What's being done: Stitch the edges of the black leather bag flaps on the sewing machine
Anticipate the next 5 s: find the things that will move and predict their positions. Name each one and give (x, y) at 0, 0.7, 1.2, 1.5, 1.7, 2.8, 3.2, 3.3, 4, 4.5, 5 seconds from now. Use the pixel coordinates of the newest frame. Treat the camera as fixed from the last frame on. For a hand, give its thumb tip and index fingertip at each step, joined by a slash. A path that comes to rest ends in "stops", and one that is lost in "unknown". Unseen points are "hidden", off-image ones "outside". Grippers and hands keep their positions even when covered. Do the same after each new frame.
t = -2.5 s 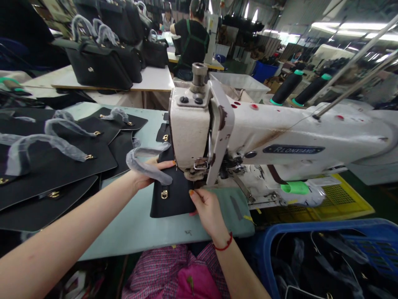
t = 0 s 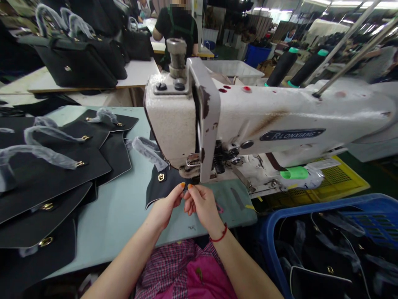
long black leather bag flap with wrapped handle: (165, 181) (156, 165) (152, 179) (150, 190) (148, 191) (140, 211) (138, 211) (139, 210) (134, 198) (136, 188) (129, 194)
right hand: (189, 185)/(185, 199) (187, 195)/(181, 210) (194, 193)/(188, 206) (189, 187)/(186, 199) (180, 181)/(187, 199) (189, 186)/(195, 200) (196, 207)/(196, 222) (196, 208)/(192, 224) (191, 193)/(186, 211) (188, 180)/(182, 195) (187, 176)/(180, 189)

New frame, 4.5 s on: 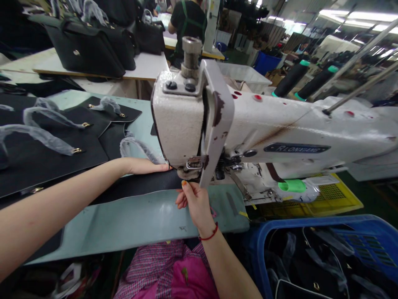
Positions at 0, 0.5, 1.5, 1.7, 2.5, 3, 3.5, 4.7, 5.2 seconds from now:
long black leather bag flap with wrapped handle: (131, 183) (124, 188) (120, 183) (121, 191) (137, 234) (137, 236) (178, 247) (173, 233) (166, 226)
right hand: (185, 180)/(177, 194) (184, 176)/(175, 189) (182, 202)/(173, 216) (179, 203)/(171, 218) (185, 184)/(178, 196) (176, 182)/(179, 199) (182, 185)/(191, 199) outside/(390, 128) unknown

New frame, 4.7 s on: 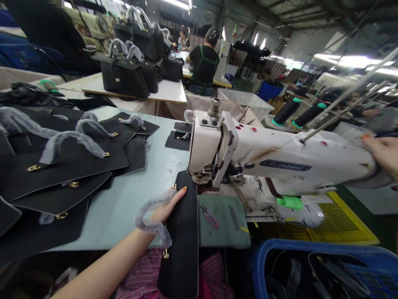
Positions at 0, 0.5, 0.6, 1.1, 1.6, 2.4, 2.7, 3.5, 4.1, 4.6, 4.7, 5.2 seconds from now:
long black leather bag flap with wrapped handle: (182, 233) (175, 227) (163, 227) (141, 235) (175, 145) hidden hidden hidden hidden hidden hidden hidden
black leather bag flap with wrapped handle: hidden hidden hidden hidden hidden (152, 218) (163, 216) (150, 208) (162, 177) (179, 171) stops
left hand: (184, 191)/(188, 187) (176, 189)/(176, 183) (163, 188)/(164, 184) (146, 200)/(147, 189) (61, 191)/(56, 173) (138, 207)/(145, 201) (142, 238)/(138, 221) (149, 217)/(162, 215) (166, 195)/(161, 191) (183, 173)/(180, 171) stops

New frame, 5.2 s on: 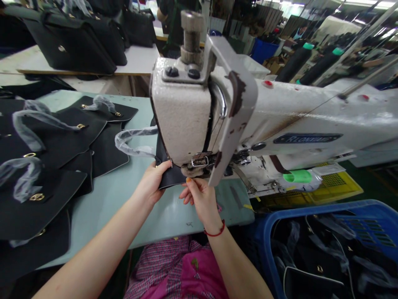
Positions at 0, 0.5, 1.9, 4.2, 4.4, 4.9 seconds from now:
black leather bag flap with wrapped handle: (168, 164) (169, 168) (160, 155) (114, 143) (102, 155) (140, 56)
pink thread snips: (219, 206) (219, 206) (219, 206) (193, 198) (180, 179) (199, 200)
left hand: (174, 161)/(171, 157) (176, 162)/(174, 159) (175, 169)/(173, 168) (137, 141)/(142, 149) (135, 148)/(139, 153) (170, 90)/(170, 100)
right hand: (189, 177)/(182, 187) (189, 178)/(184, 189) (181, 175)/(172, 187) (190, 205)/(190, 206) (181, 184)/(181, 185) (191, 199)/(189, 200)

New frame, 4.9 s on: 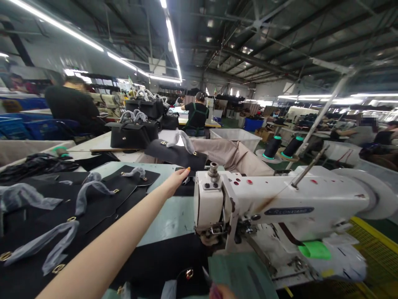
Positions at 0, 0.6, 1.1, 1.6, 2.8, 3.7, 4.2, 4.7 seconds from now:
black leather bag flap with wrapped handle: (159, 266) (154, 271) (158, 283) (161, 286) (163, 276) (163, 266) (163, 270) (159, 265)
pink thread snips: (211, 285) (235, 282) stops
left hand: (192, 171)/(190, 176) (177, 267)/(191, 243) (175, 277)/(187, 262) (176, 284)/(186, 269) (178, 277)/(182, 264) (179, 262)/(178, 250) (177, 259)/(181, 245) (180, 263)/(181, 255)
right hand: (203, 281)/(200, 284) (205, 266)/(197, 264) (204, 265)/(199, 282) (204, 262)/(198, 278) (201, 256)/(208, 277) (207, 279)/outside (205, 278)/outside (203, 282)/outside

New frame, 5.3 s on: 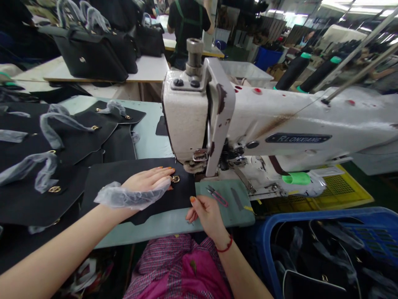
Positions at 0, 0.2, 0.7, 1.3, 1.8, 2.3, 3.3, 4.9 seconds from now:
black leather bag flap with wrapped handle: (140, 189) (137, 187) (145, 183) (154, 184) (150, 182) (150, 181) (151, 178) (161, 212)
left hand: (167, 187)/(172, 179) (167, 184)/(172, 178) (169, 170)/(171, 160) (174, 207)/(172, 208) (185, 178)/(180, 191) (186, 177)/(180, 190) (185, 172)/(177, 185) (176, 166)/(178, 160)
right hand: (192, 197)/(190, 213) (192, 194)/(189, 211) (192, 181)/(188, 199) (190, 174)/(187, 189) (192, 176)/(188, 187) (191, 177)/(188, 188) (188, 191)/(186, 196) (186, 179)/(187, 194)

